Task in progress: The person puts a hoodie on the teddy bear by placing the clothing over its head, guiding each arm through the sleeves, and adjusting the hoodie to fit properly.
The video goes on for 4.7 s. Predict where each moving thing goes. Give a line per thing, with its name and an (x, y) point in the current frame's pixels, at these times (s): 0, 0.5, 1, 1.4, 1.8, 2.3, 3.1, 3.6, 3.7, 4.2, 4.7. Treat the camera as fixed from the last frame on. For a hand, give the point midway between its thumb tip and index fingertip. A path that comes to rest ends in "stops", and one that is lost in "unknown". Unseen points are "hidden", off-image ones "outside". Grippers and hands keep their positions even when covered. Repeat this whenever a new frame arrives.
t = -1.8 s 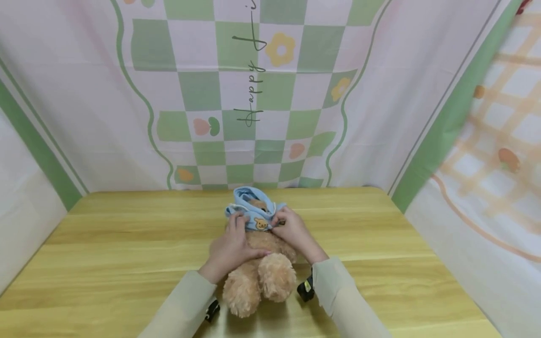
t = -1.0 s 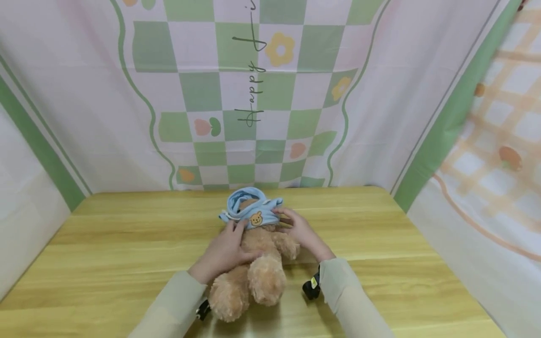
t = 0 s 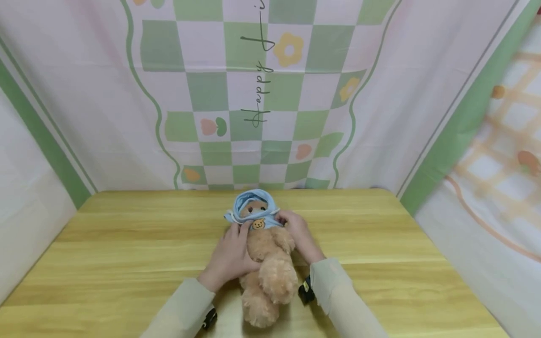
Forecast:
left hand: (270, 240) (272, 242) (276, 243) (270, 233) (262, 226) (264, 224) (259, 230) (264, 236) (264, 237) (265, 243) (270, 240)
right hand: (289, 224) (292, 230) (290, 209) (276, 207) (274, 204) (267, 210) (279, 208) (288, 214) (293, 221) (289, 228) (291, 234)

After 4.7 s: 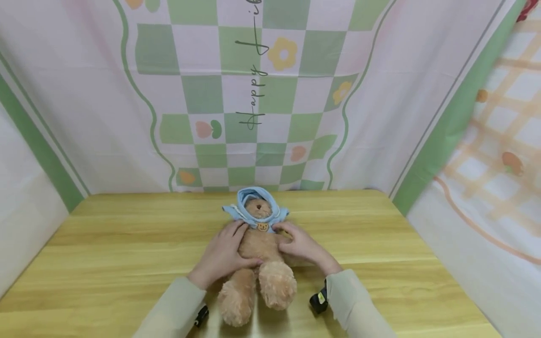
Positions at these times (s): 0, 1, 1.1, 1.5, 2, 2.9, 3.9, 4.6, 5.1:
brown teddy bear: (260, 253) (256, 254) (256, 255) (256, 254) (258, 252) (258, 253) (261, 252) (282, 248) (276, 250)
light blue toy hoodie: (256, 212) (250, 213) (250, 213) (248, 214) (249, 214) (250, 212) (246, 204) (262, 196) (256, 198)
left hand: (266, 242) (262, 247) (262, 247) (260, 247) (261, 245) (266, 242) (267, 236) (277, 232) (255, 211)
right hand: (286, 235) (286, 233) (285, 231) (282, 238) (283, 237) (290, 240) (289, 221) (296, 210) (289, 214)

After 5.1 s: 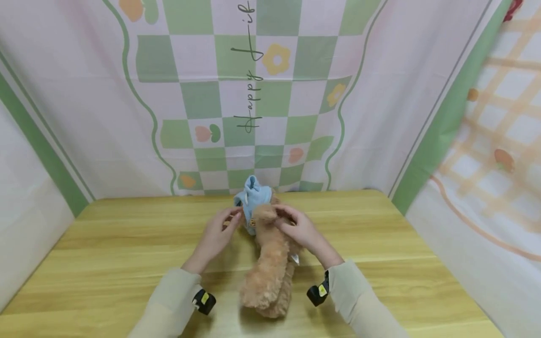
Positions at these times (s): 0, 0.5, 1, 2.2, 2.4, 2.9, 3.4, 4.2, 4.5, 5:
brown teddy bear: (274, 250) (262, 249) (256, 247) (265, 252) (264, 255) (261, 257) (259, 257) stops
light blue toy hoodie: (254, 199) (239, 197) (228, 201) (237, 208) (236, 211) (239, 208) (249, 204) (254, 215) (256, 215) (257, 219)
left hand: (254, 212) (264, 217) (256, 220) (277, 231) (273, 242) (269, 241) (264, 220) stops
right hand: (286, 214) (274, 223) (276, 229) (285, 216) (284, 211) (273, 216) (273, 220) (272, 221) (273, 227) (276, 220)

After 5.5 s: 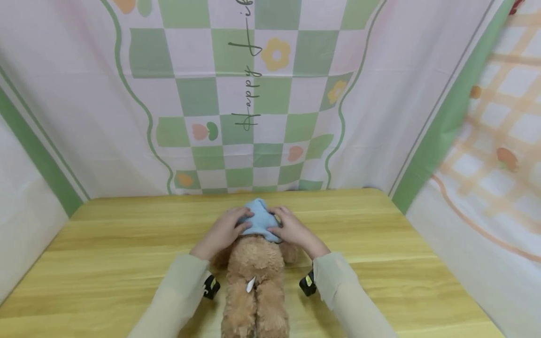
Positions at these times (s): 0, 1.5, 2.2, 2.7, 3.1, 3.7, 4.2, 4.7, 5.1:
light blue toy hoodie: (259, 221) (257, 222) (258, 226) (258, 227) (258, 228) (258, 233) stops
left hand: (264, 219) (261, 216) (259, 221) (264, 221) (261, 224) (259, 229) (261, 227) (259, 222) (256, 225)
right hand: (278, 218) (277, 225) (278, 221) (280, 225) (279, 226) (280, 235) (272, 218) (273, 214) (274, 210)

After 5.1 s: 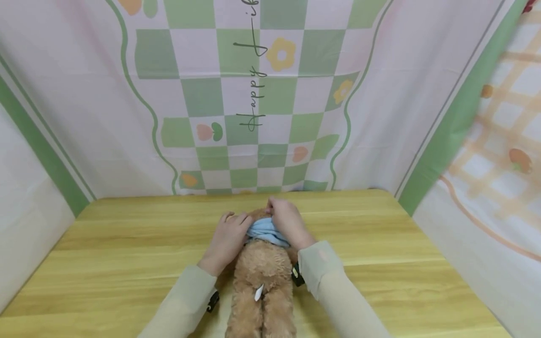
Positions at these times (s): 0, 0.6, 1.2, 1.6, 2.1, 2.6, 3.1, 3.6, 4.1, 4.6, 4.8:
brown teddy bear: (263, 267) (261, 261) (263, 259) (265, 259) (261, 256) (260, 255) (260, 257) (256, 257) stops
light blue toy hoodie: (266, 232) (267, 231) (272, 231) (277, 232) (271, 226) (264, 223) (259, 221) (258, 225) (258, 230) stops
left hand: (261, 226) (259, 227) (270, 227) (278, 229) (269, 226) (266, 234) (267, 231) (262, 250) (258, 254) (256, 250) (253, 251)
right hand: (279, 211) (283, 206) (283, 213) (285, 215) (283, 207) (284, 232) (285, 232) (286, 247) stops

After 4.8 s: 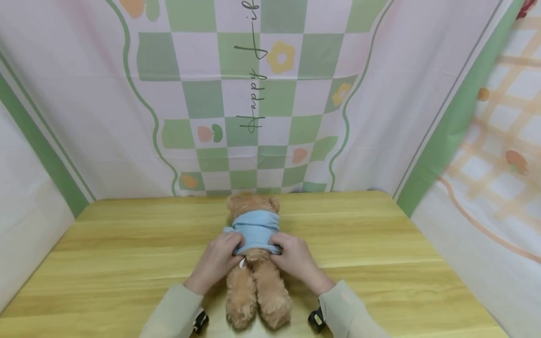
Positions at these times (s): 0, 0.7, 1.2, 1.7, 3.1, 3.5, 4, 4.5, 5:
left hand: (252, 251) (258, 248) (268, 241) (270, 244) (262, 246) (258, 249) (254, 242) (254, 240) (258, 244)
right hand: (285, 252) (284, 254) (288, 240) (288, 247) (276, 220) (275, 221) (277, 225) (284, 222) (280, 215)

